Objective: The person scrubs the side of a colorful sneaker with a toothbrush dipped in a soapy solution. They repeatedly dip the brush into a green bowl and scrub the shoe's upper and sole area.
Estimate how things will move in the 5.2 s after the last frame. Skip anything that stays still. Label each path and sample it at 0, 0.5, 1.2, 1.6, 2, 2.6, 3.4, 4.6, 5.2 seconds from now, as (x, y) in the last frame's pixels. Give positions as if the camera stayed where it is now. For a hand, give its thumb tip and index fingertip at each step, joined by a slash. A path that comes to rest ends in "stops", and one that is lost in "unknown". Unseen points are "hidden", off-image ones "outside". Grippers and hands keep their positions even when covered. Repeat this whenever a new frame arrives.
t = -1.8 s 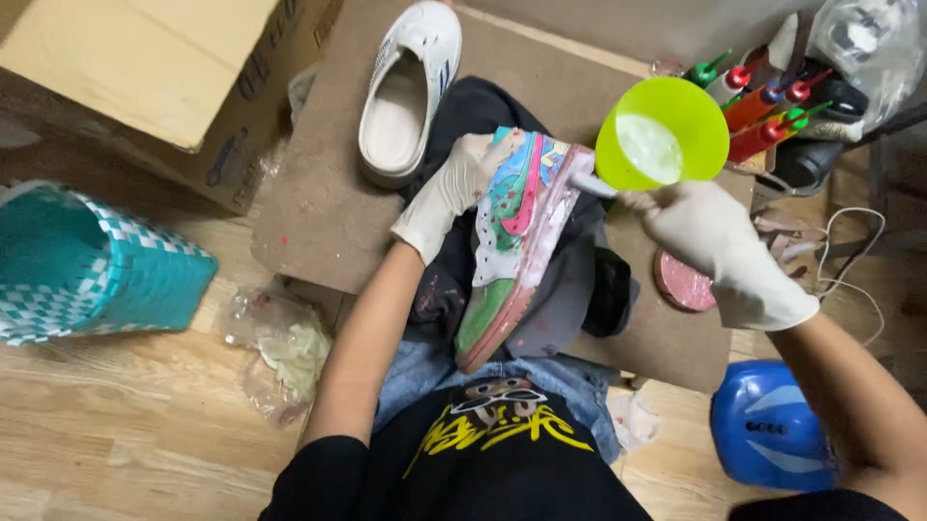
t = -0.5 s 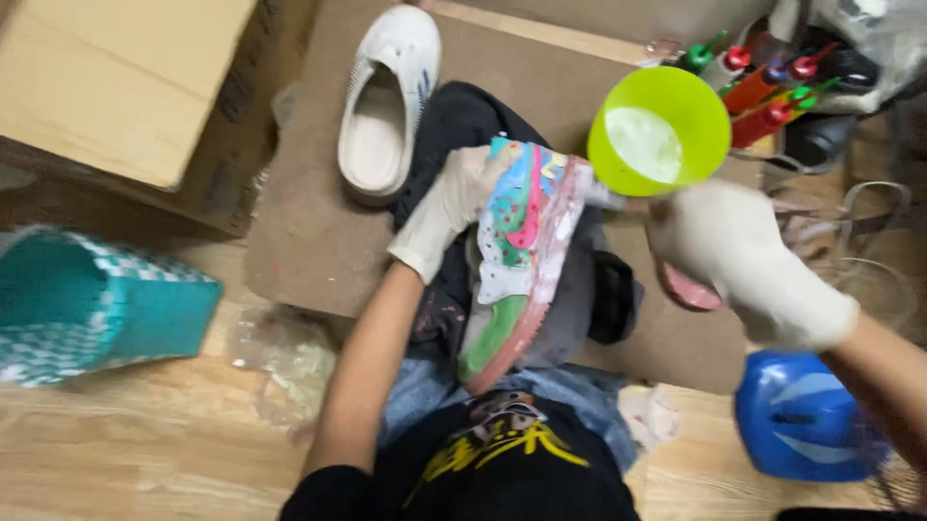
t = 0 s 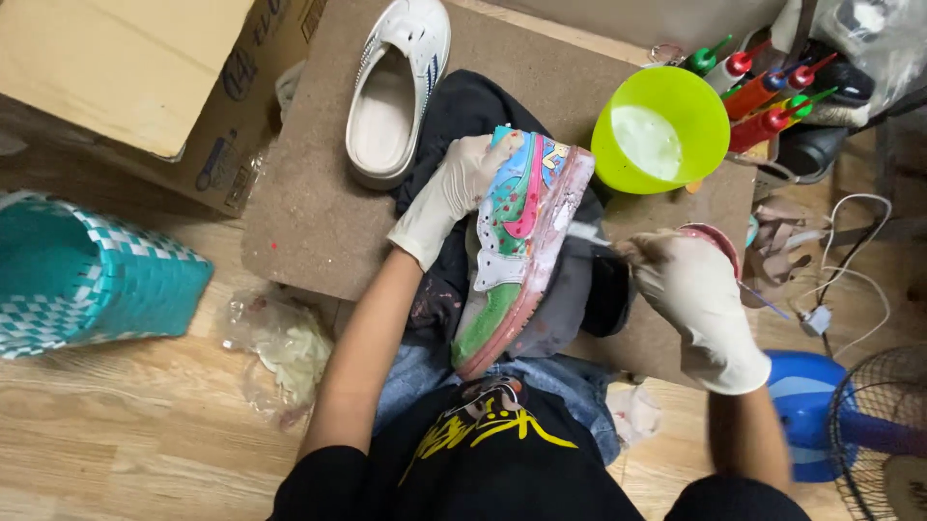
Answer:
white toothbrush: (600, 239) (650, 270) (563, 292) (582, 249) (567, 275) (582, 209) (585, 208) (606, 219) (568, 258)
left hand: (516, 148)/(513, 148) (502, 150)/(497, 163) (502, 154)/(496, 161) (504, 161)/(506, 153) (503, 148)/(498, 156) (506, 160)/(504, 150) (512, 148)/(502, 153) (515, 142)/(501, 167) (518, 143)/(501, 169)
right hand: (612, 268)/(638, 276) (632, 301)/(629, 298) (582, 299)/(591, 300) (576, 289)/(587, 290) (591, 266)/(586, 255) (591, 243)/(593, 231) (596, 257)/(582, 246) (617, 246)/(628, 250) (622, 247)/(622, 249)

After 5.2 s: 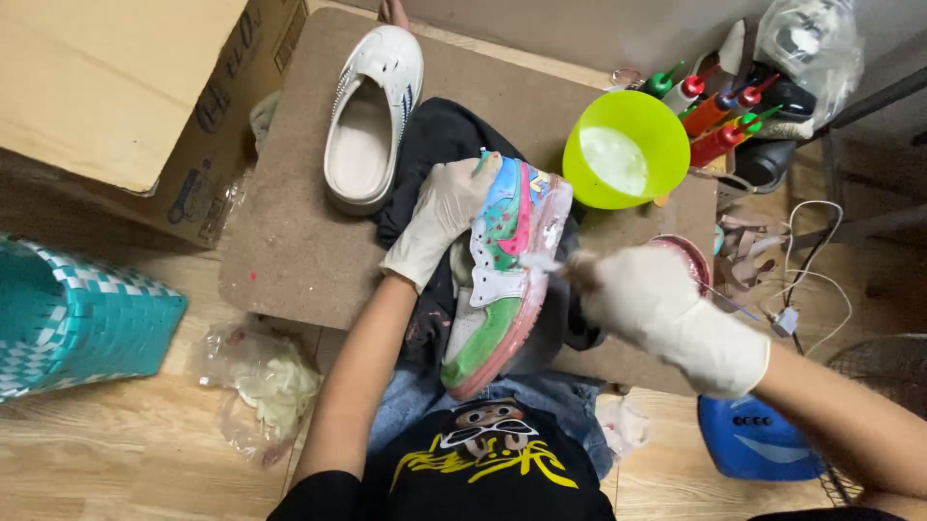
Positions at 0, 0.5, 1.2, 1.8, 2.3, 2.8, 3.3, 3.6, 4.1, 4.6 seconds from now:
white toothbrush: (552, 266) (564, 249) (564, 253) (588, 200) (595, 197) (593, 192) (588, 202) (586, 225) (618, 199) (627, 150)
right hand: (603, 254)/(604, 256) (607, 261)/(598, 247) (611, 255)/(597, 242) (590, 246)/(593, 242) (605, 238)/(596, 228) (598, 243)/(587, 233) (605, 252)/(586, 239) (612, 229)/(620, 231) (636, 213)/(634, 208) (668, 135)/(654, 130)

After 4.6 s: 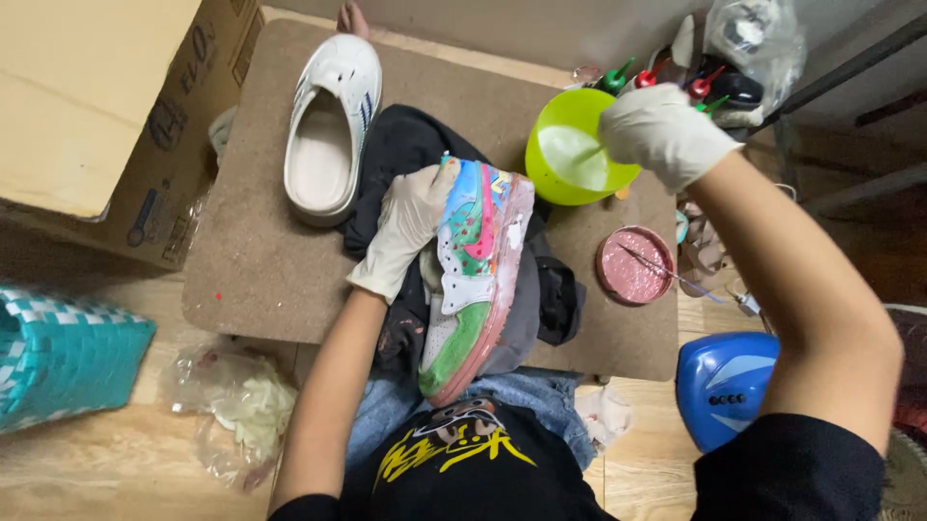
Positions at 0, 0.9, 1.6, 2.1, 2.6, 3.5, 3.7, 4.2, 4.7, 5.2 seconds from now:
white toothbrush: (587, 155) (578, 146) (596, 161) (611, 205) (614, 187) (544, 220) (545, 230) (546, 223) (546, 228) (551, 216)
left hand: (456, 173)/(449, 180) (455, 161)/(442, 191) stops
right hand: (623, 138)/(610, 134) (613, 149)/(617, 148) (602, 166)/(636, 175) (638, 228)/(654, 237) (621, 208)/(634, 221) (551, 247)/(562, 257) (554, 246)/(570, 255) (552, 243)/(572, 252) (538, 276)/(577, 290) (542, 260)/(574, 276)

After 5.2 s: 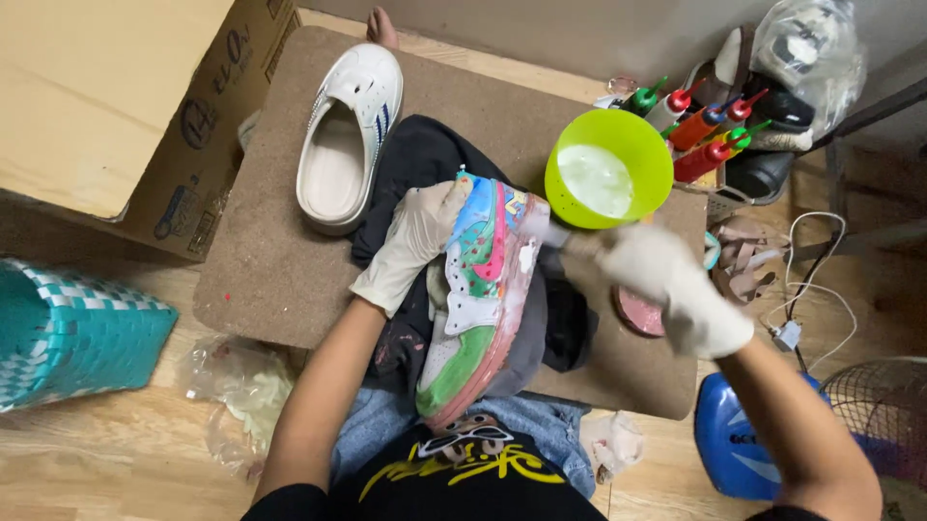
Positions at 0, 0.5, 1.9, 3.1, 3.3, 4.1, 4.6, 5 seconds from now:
colorful sneaker: (481, 295) (481, 296) (434, 309) (433, 311) (430, 311) (420, 313) (421, 310) (423, 320)
white toothbrush: (565, 239) (560, 238) (475, 308) (479, 258) (482, 241) (709, 254) (698, 264) (492, 268)
left hand: (464, 184)/(453, 209) (461, 187)/(450, 212) (390, 211)/(397, 222) (383, 212)/(393, 220) (379, 212)/(388, 228) (367, 216)/(372, 228) (365, 211)/(374, 232) (367, 220)/(375, 242)
right hand: (551, 285)/(587, 303) (558, 288)/(590, 300) (487, 283)/(542, 295) (495, 279)/(534, 282) (485, 276)/(499, 277) (712, 272)/(685, 275) (704, 284)/(660, 284) (512, 273)/(502, 288)

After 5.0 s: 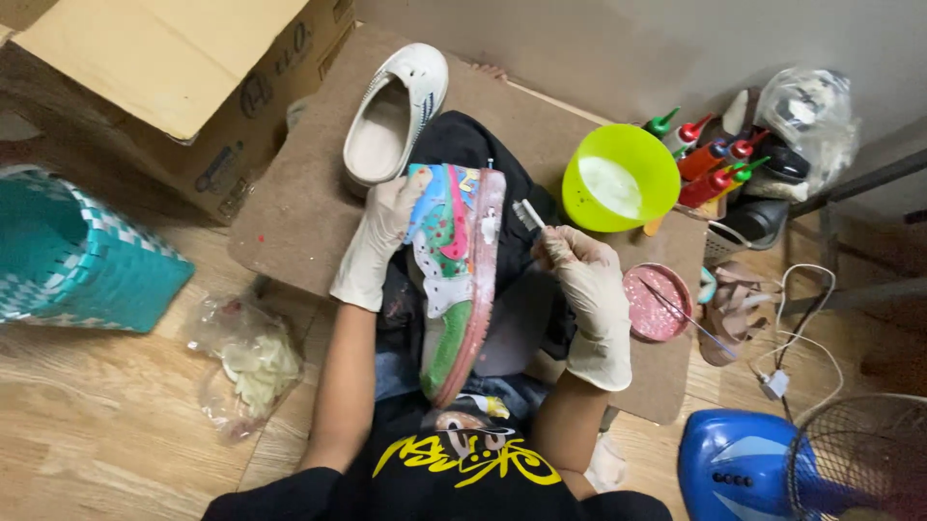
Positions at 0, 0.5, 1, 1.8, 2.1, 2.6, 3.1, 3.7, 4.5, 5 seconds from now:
colorful sneaker: (456, 276) (457, 276) (459, 273) (458, 276) (462, 274) (461, 265) (466, 267) stops
white toothbrush: (537, 221) (513, 227) (508, 247) (535, 238) (514, 225) (510, 235) (505, 244) (523, 189) (528, 202) (524, 206)
left hand: (424, 173)/(422, 199) (423, 172)/(421, 200) (425, 172)/(423, 201) (421, 171)/(421, 200) (428, 169)/(424, 197) (419, 164)/(412, 170) (415, 163)/(419, 176) (429, 161)/(430, 189) stops
right hand: (556, 227)/(543, 242) (524, 239)/(517, 248) (526, 264)/(524, 271) (548, 255)/(544, 259) (525, 237)/(529, 243) (522, 222)/(529, 234) (523, 226)/(534, 243) (525, 237)/(534, 244) (521, 225)/(541, 229) (519, 225)/(541, 227)

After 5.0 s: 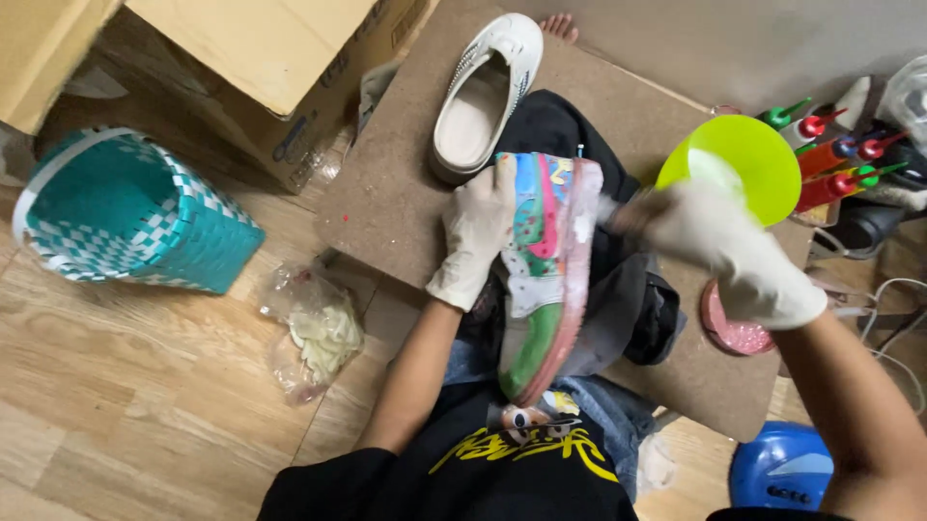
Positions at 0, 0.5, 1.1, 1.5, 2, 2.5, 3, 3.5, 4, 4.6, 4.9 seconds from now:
white toothbrush: (614, 213) (590, 225) (602, 236) (597, 226) (593, 230) (591, 241) (599, 227) (610, 216) (600, 213) (608, 213) (624, 192)
right hand: (608, 233)/(628, 236) (615, 221)/(630, 236) (622, 236)/(627, 270) (610, 234)/(617, 258) (601, 254)/(608, 254) (615, 229)/(621, 224) (623, 214)/(640, 202) (630, 214)/(644, 212) (615, 220)/(630, 221) (620, 226)/(635, 226) (644, 215)/(649, 215)

